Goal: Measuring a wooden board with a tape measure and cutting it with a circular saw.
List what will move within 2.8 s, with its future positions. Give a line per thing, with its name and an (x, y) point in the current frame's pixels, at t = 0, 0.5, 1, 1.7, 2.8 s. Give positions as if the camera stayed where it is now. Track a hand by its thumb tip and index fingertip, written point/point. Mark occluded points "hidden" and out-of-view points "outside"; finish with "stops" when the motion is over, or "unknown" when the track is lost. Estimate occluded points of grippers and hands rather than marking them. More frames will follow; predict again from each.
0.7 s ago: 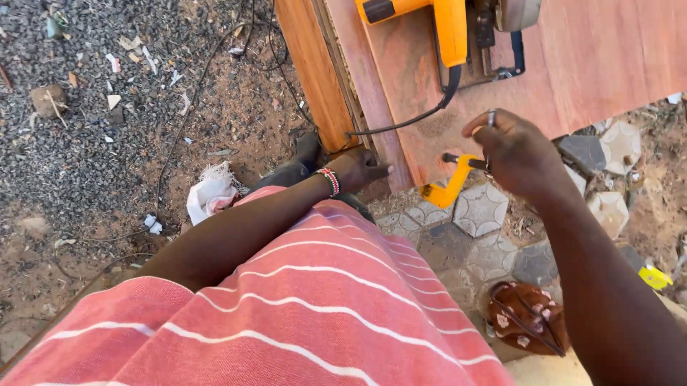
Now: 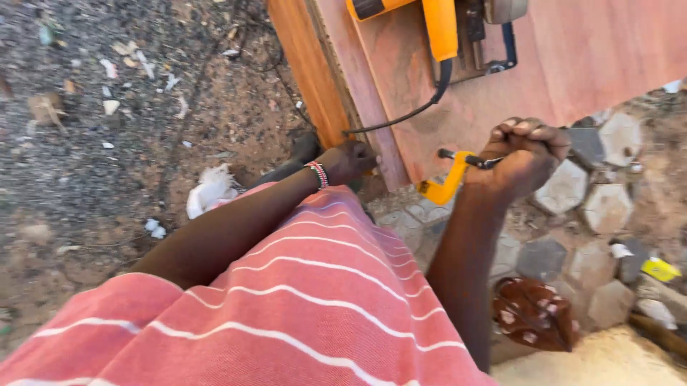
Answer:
yellow C-clamp: (453, 177) (459, 172) (460, 167) (473, 176) (473, 176)
orange corded circular saw: (445, 26) (445, 26) (445, 26) (445, 26) (345, 167)
left hand: (377, 162)/(363, 169) (381, 133)/(370, 142) (395, 127)/(399, 112) (395, 137)/(383, 135) (263, 126)/(280, 141)
right hand: (522, 127)/(533, 134) (438, 175)/(471, 164) (442, 165)/(467, 142) (553, 152)/(568, 111) (331, 244)/(341, 221)

